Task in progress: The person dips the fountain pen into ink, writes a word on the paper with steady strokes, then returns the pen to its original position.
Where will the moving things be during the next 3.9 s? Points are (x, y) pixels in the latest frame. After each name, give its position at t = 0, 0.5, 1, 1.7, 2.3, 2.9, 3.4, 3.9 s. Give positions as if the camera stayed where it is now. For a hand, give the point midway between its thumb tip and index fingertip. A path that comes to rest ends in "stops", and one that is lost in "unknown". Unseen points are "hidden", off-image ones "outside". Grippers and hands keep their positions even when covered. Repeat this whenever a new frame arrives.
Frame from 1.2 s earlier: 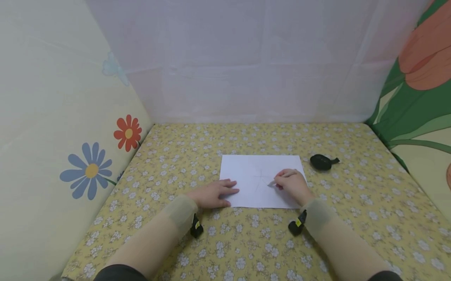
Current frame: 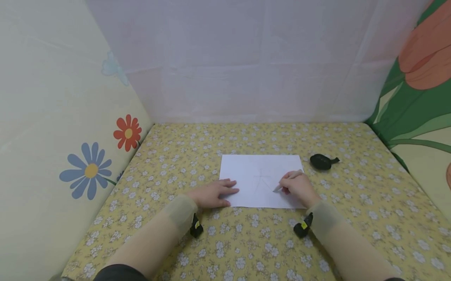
slim silver-white pen: (288, 181) (289, 182) (291, 178) (310, 169) (328, 168) (342, 167) (349, 168) (349, 169)
right hand: (273, 184) (275, 184) (276, 180) (294, 166) (309, 163) (325, 159) (335, 160) (339, 161)

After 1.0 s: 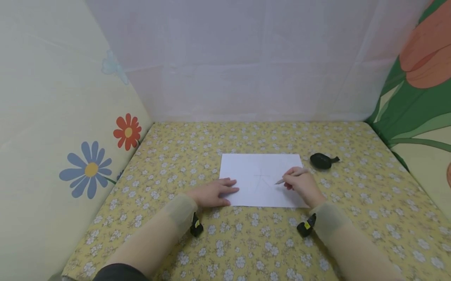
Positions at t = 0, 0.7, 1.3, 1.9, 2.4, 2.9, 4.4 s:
slim silver-white pen: (291, 177) (310, 168) (328, 167) (342, 167) (349, 168) stops
right hand: (276, 179) (294, 165) (309, 162) (326, 159) (335, 159) (339, 160) (339, 163)

